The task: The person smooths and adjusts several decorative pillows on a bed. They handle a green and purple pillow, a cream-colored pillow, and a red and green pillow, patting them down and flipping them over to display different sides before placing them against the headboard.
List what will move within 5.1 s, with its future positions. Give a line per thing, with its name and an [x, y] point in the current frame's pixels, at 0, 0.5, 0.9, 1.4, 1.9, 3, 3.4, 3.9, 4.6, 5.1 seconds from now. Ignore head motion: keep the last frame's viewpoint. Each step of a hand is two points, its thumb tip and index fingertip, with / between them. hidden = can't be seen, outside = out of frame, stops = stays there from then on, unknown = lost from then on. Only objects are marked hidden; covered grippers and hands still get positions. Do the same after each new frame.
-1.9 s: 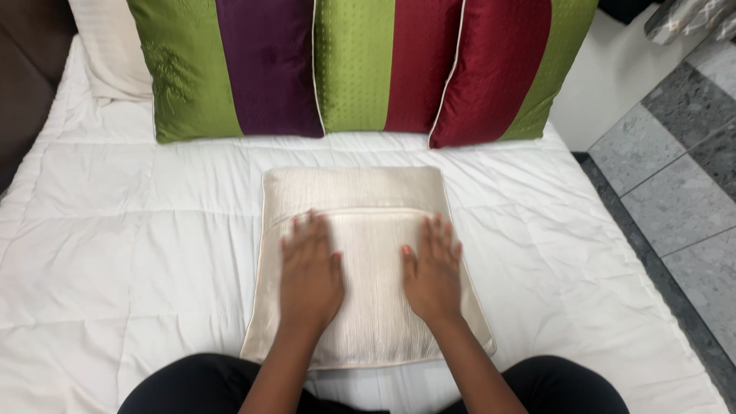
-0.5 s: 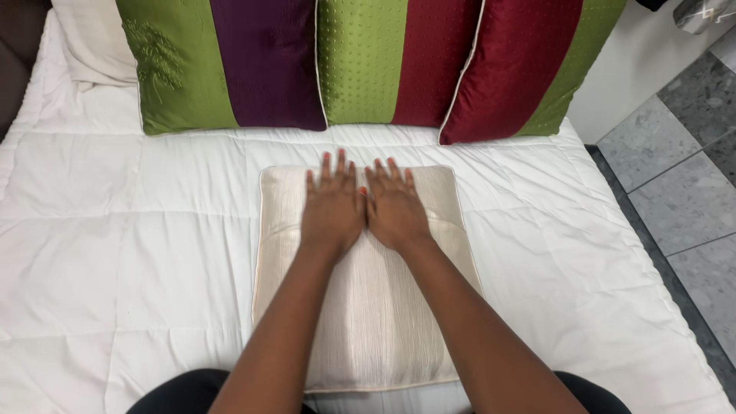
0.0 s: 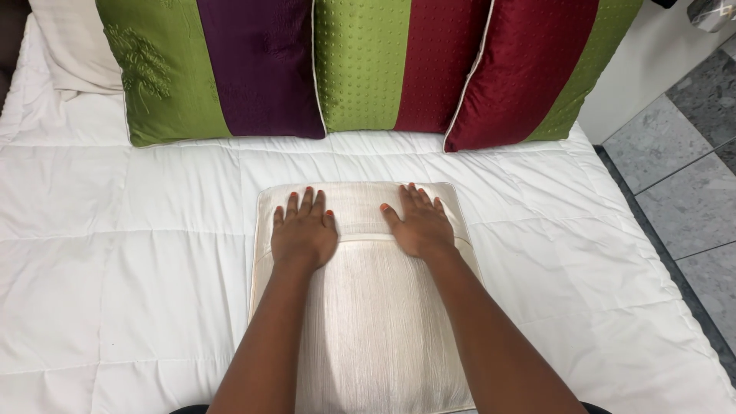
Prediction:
left hand: [326, 213]/[317, 191] [290, 202]/[275, 178] [336, 196]/[329, 185] [292, 210]/[281, 193] [334, 209]/[315, 183] [328, 234]/[308, 204] [359, 265]/[350, 231] [351, 291]/[329, 250] [338, 313]/[319, 269] [367, 343]/[358, 300]
right hand: [385, 207]/[404, 185] [387, 188]/[418, 178] [363, 196]/[368, 182] [389, 203]/[406, 188] [356, 210]/[372, 177] [405, 226]/[422, 198] [392, 258]/[403, 223] [401, 270]/[427, 236] [418, 290]/[434, 256] [375, 333]/[384, 289]

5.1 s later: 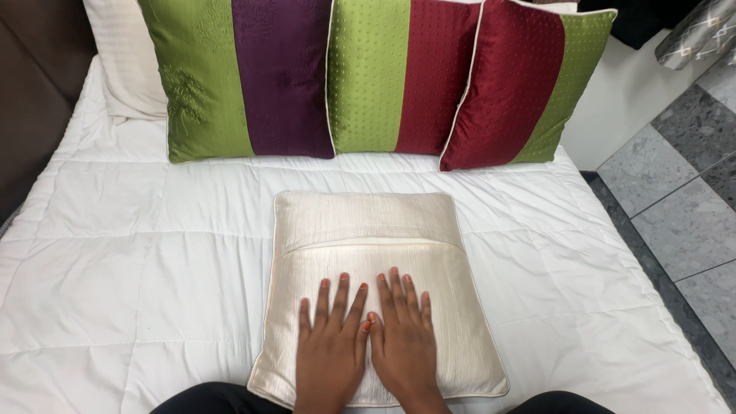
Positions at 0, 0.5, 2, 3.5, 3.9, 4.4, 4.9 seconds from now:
left hand: [367, 321]/[360, 284] [322, 312]/[306, 278] [361, 225]/[354, 206] [337, 221]/[319, 199] [360, 246]/[349, 224] [371, 280]/[359, 247] [325, 288]/[307, 258]
right hand: [375, 317]/[384, 278] [423, 299]/[444, 273] [373, 223]/[387, 203] [402, 215]/[415, 198] [407, 243]/[417, 220] [382, 274]/[396, 243] [432, 275]/[452, 252]

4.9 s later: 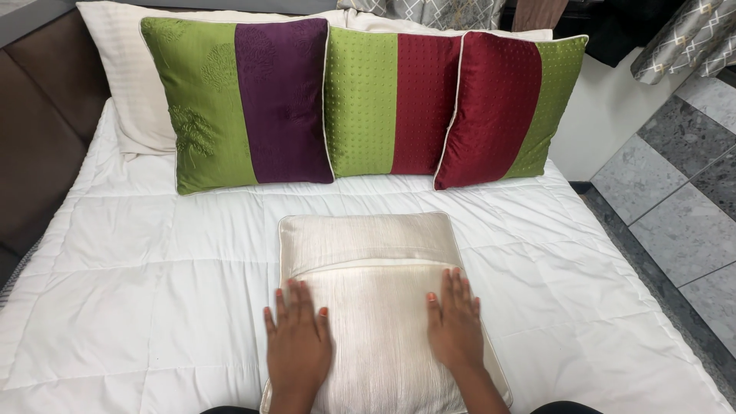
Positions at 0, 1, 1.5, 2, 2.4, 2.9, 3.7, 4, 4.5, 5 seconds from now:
purple and green pillow with cream back: [376, 310] [376, 310] [376, 310] [376, 310] [376, 310] [376, 310] [376, 310] [376, 310] [371, 276] [380, 284]
left hand: [326, 311]/[307, 282] [318, 354]/[298, 321] [310, 302]/[285, 277] [359, 272]/[350, 247] [340, 261]/[327, 237] [315, 255]/[304, 285] [314, 242]/[308, 227] [290, 251]/[274, 241] [299, 254]/[280, 252] [270, 280]/[280, 272]
right hand: [431, 293]/[450, 270] [431, 338]/[450, 307] [426, 292]/[448, 264] [364, 282]/[364, 255] [378, 267]/[386, 240] [396, 236]/[407, 238] [397, 239]/[404, 226] [421, 242]/[434, 229] [468, 244]/[464, 244] [474, 292]/[472, 267]

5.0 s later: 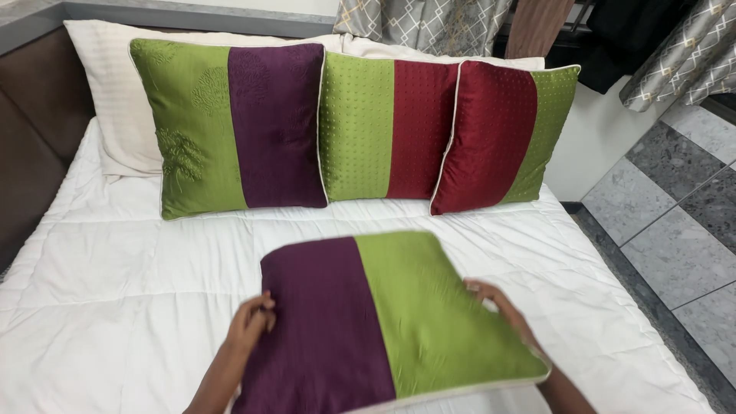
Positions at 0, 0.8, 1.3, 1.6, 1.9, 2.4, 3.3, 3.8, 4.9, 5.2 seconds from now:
purple and green pillow with cream back: [376, 316] [374, 337] stops
left hand: [261, 315]/[272, 305] [352, 264]/[342, 249] [322, 274]/[295, 257] [358, 310]/[341, 275] [375, 367]/[365, 329] [348, 378]/[324, 340] [353, 402]/[336, 366] [310, 375]/[269, 357] [286, 325]/[258, 309] [366, 304]/[354, 278]
right hand: [474, 326]/[471, 299] [377, 265]/[375, 251] [427, 268]/[426, 254] [396, 299]/[405, 264] [391, 339]/[398, 301] [418, 339]/[431, 306] [402, 390]/[420, 353] [454, 365]/[481, 346] [444, 323]/[469, 306] [370, 305]/[372, 275]

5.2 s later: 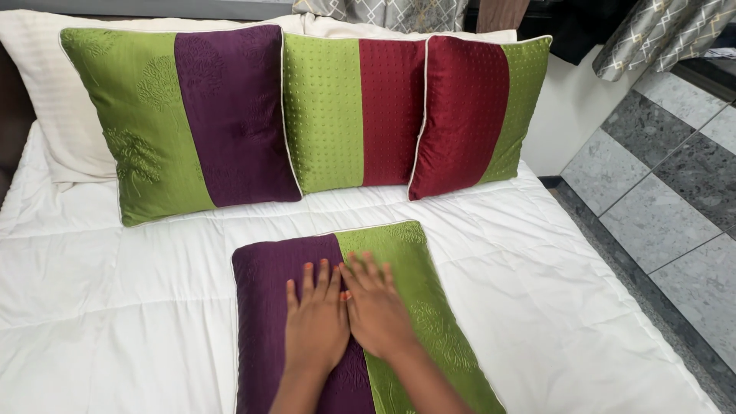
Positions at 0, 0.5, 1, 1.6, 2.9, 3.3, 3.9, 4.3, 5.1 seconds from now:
left hand: [341, 293]/[328, 266] [311, 277]/[297, 254] [296, 265]/[279, 240] [333, 256]/[303, 244] [315, 303]/[300, 276] [294, 312]/[278, 286] [350, 350]/[342, 314] [320, 349]/[302, 307] [342, 283]/[339, 257]
right hand: [344, 293]/[346, 262] [363, 267]/[376, 244] [398, 250]/[413, 235] [353, 249]/[368, 238] [357, 285]/[371, 256] [391, 293]/[411, 267] [357, 338]/[370, 298] [388, 353]/[416, 317] [353, 320]/[382, 285]

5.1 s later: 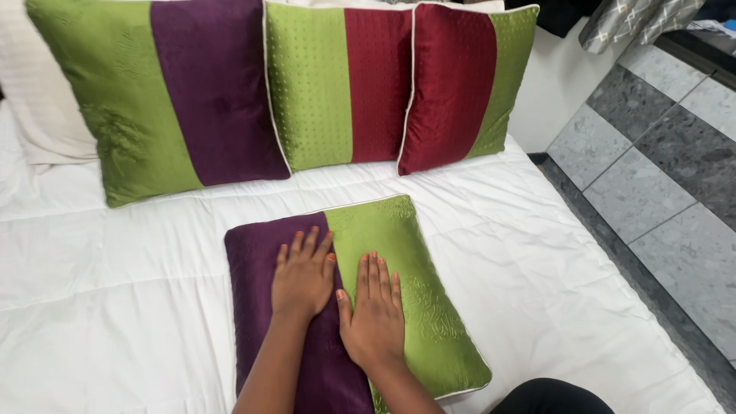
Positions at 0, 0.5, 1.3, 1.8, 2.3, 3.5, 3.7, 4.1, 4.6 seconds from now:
purple and green pillow with cream back: [345, 306] [345, 306] [345, 306] [345, 306] [345, 306] [345, 306] [345, 306] [357, 304] [338, 245]
left hand: [330, 256]/[327, 231] [303, 238]/[289, 218] [324, 251]/[318, 230] [312, 239]/[288, 225] [263, 261]/[232, 246] [284, 314]/[243, 293] [276, 324]/[237, 312] [252, 301]/[238, 314] [247, 294]/[212, 256]
right hand: [342, 291]/[369, 257] [369, 317]/[396, 280] [328, 269]/[331, 243] [357, 227]/[373, 214] [365, 234]/[397, 215] [379, 287]/[397, 257] [394, 297]/[415, 268] [421, 272]/[454, 266] [424, 259]/[437, 229]

